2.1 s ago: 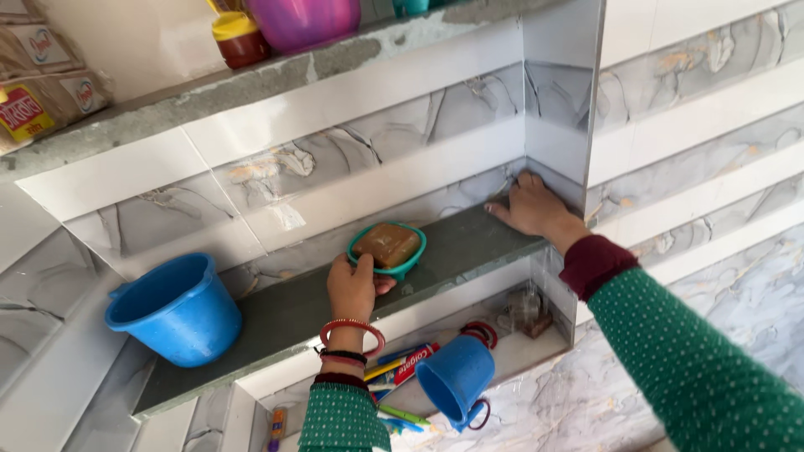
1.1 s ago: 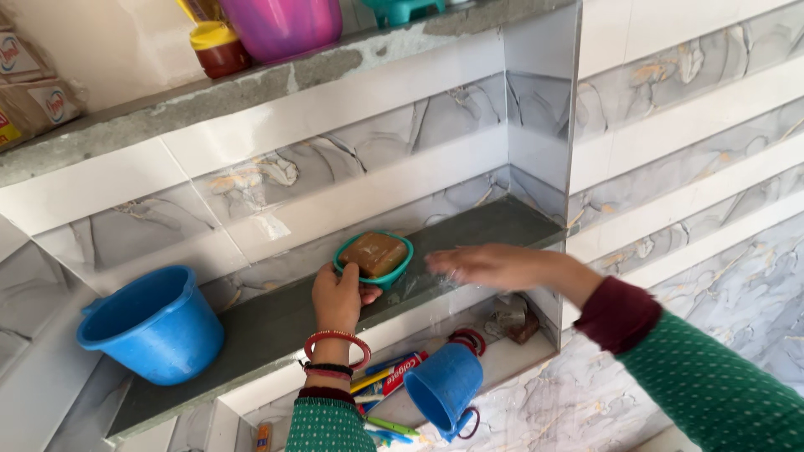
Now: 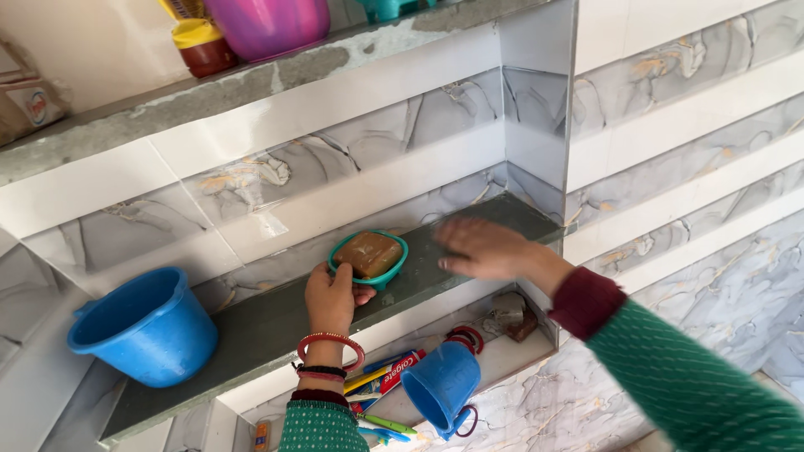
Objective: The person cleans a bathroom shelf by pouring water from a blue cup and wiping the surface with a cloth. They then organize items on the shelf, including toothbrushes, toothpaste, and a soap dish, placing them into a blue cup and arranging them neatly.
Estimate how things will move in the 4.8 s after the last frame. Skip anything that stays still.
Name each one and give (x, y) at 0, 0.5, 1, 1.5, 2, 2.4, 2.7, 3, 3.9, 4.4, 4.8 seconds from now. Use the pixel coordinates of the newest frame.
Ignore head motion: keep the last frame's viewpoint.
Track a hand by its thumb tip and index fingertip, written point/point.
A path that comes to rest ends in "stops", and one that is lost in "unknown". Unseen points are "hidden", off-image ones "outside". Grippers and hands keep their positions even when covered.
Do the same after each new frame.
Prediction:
teal soap dish with brown soap: (369, 257) (367, 261) (370, 245) (502, 205) (513, 209) stops
larger blue plastic mug: (144, 328) (144, 328) (144, 328) (144, 328) (144, 328) (144, 328) (144, 328) (151, 321) (82, 446) outside outside
left hand: (344, 261)/(348, 265) (343, 266)/(348, 269) (341, 249)/(356, 256) (474, 197)/(477, 209) (384, 232)/(371, 227) (295, 312)/(287, 306) (221, 320)/(191, 323) (194, 321)/(122, 322) outside outside outside
right hand: (445, 262)/(441, 235) (444, 255)/(459, 220) (458, 250)/(477, 219) (423, 295)/(414, 261) (410, 260)/(426, 244) (349, 291)/(382, 255) (363, 294)/(382, 270) (330, 306)/(368, 265) (213, 397)/(216, 375) (158, 432)/(134, 389) (167, 393)/(155, 364)

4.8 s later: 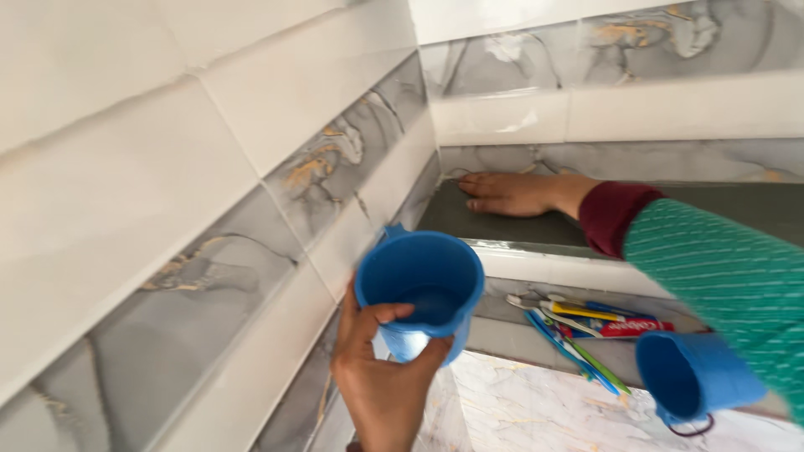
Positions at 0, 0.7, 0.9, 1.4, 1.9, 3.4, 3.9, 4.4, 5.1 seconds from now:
larger blue plastic mug: (420, 294) (420, 305) (438, 296) (527, 273) (702, 181) (741, 201) stops
smaller blue plastic mug: (691, 373) (691, 373) (691, 373) (691, 373) (691, 373) (696, 352) (704, 352) (753, 386) (794, 273)
small silver packet: hidden hidden hidden hidden hidden (676, 342) (680, 344) (769, 289) outside
left hand: (444, 333)/(407, 312) (447, 349)/(411, 330) (462, 337)/(428, 318) (548, 322)/(519, 290) (715, 204)/(682, 178) (629, 361)/(628, 361) (673, 374)/(650, 379) (735, 403)/(699, 412) (678, 253)/(671, 273)
right hand: (466, 209)/(453, 183) (481, 238)/(455, 236) (518, 232)/(497, 203) (646, 265)/(652, 253) (669, 355)/(649, 329) (757, 368)/(744, 367) (780, 378)/(791, 377) (661, 371)/(664, 374) outside

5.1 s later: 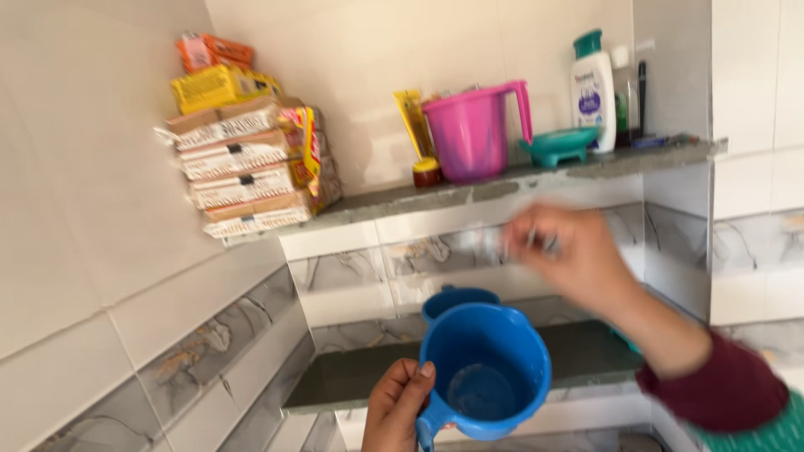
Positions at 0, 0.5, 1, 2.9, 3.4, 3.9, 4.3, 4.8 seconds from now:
smaller blue plastic mug: (485, 370) (464, 406) (460, 437) outside outside outside outside outside
small silver packet: (492, 244) (461, 89) hidden hidden hidden hidden hidden hidden
left hand: (427, 371)/(430, 385) (414, 414)/(407, 431) outside outside outside outside outside outside
right hand: (510, 250)/(508, 242) (477, 86)/(472, 85) unknown

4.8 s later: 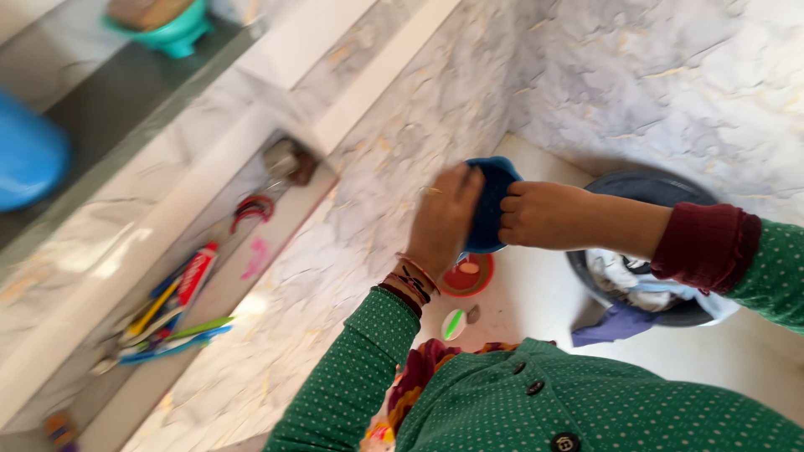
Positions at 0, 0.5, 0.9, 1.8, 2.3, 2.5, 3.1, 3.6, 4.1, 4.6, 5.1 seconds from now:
smaller blue plastic mug: (490, 205) (566, 195) (576, 151) (322, 233) (184, 364) (153, 401) (130, 419) (132, 412) (124, 410) (115, 420) (120, 417)
dark green and white toothbrush: hidden hidden hidden hidden (171, 319) (171, 319) (161, 327) (151, 296) (144, 382) (139, 419) (137, 435)
left hand: (470, 210)/(471, 188) (560, 198)/(559, 204) (556, 103)/(555, 101) (266, 264)/(279, 268) (177, 387)/(196, 404) (130, 433)/(154, 444) outside (110, 441)/outside (113, 445)/(141, 449) outside outside
right hand: (520, 235)/(520, 233) (601, 202)/(595, 194) (583, 101)/(578, 105) (343, 250)/(334, 242) (226, 370)/(206, 367) (181, 353)/(175, 347) (185, 312)/(181, 312) (145, 329)/(143, 319) (163, 364)/(134, 347) (207, 334)/(199, 327) (205, 330)/(193, 327)

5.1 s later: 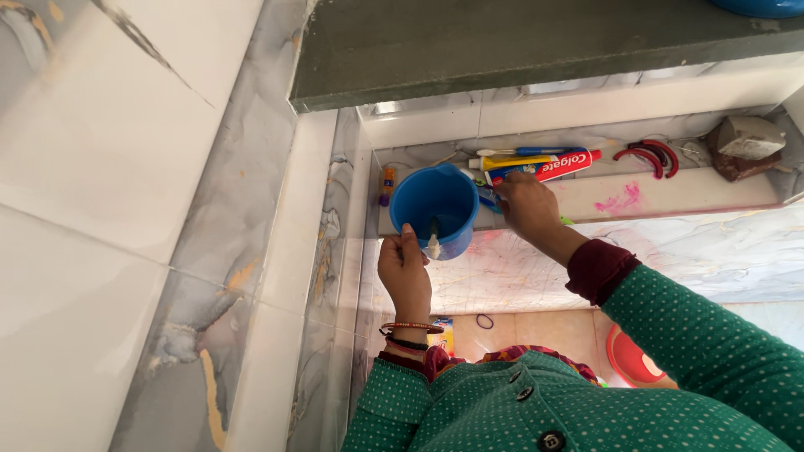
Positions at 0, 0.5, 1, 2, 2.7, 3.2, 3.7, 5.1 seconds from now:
blue and white toothbrush: (490, 197) (541, 158) (480, 188) (445, 242) (452, 237) (448, 238) (449, 239) hidden
teal and blue toothbrush: hidden (508, 212) (499, 206) (531, 156) (461, 236) (459, 236) (460, 238) hidden
lime green toothbrush: (522, 204) (522, 204) (522, 204) (522, 204) (509, 195) (505, 191) (496, 200) (459, 237)
dark blue toothbrush with white head: (533, 151) (533, 151) (533, 151) (533, 151) (533, 151) (533, 151) (533, 151) (505, 145)
right hand: (503, 204)/(498, 193) (513, 173)/(524, 164) (514, 201)/(507, 188) (551, 159)/(556, 151) (515, 196)/(518, 186) (525, 213)/(524, 200) (484, 215)/(488, 201) (508, 149)/(511, 146)

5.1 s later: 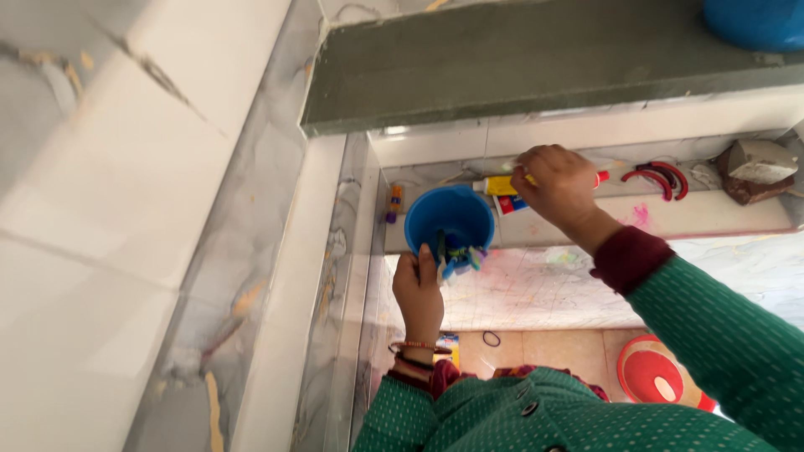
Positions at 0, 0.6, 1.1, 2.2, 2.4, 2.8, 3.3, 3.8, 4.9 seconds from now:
dark blue toothbrush with white head: (515, 164) (493, 243) (476, 250) hidden hidden hidden hidden hidden hidden
yellow tube: (500, 186) (500, 186) (500, 186) (448, 242) (440, 243) (462, 226) (465, 219) (453, 229) (430, 234)
red Colgate toothpaste tube: (521, 200) (521, 200) (521, 200) (521, 200) (521, 200) (538, 198) (545, 197) (528, 187) (412, 207)
right hand: (518, 169)/(521, 167) (499, 247)/(489, 223) (518, 221)/(521, 213) (477, 212)/(460, 213) (474, 222)/(456, 215) (553, 182)/(556, 170) (569, 210)/(564, 189) (561, 202)/(551, 174) (463, 223)/(445, 184)

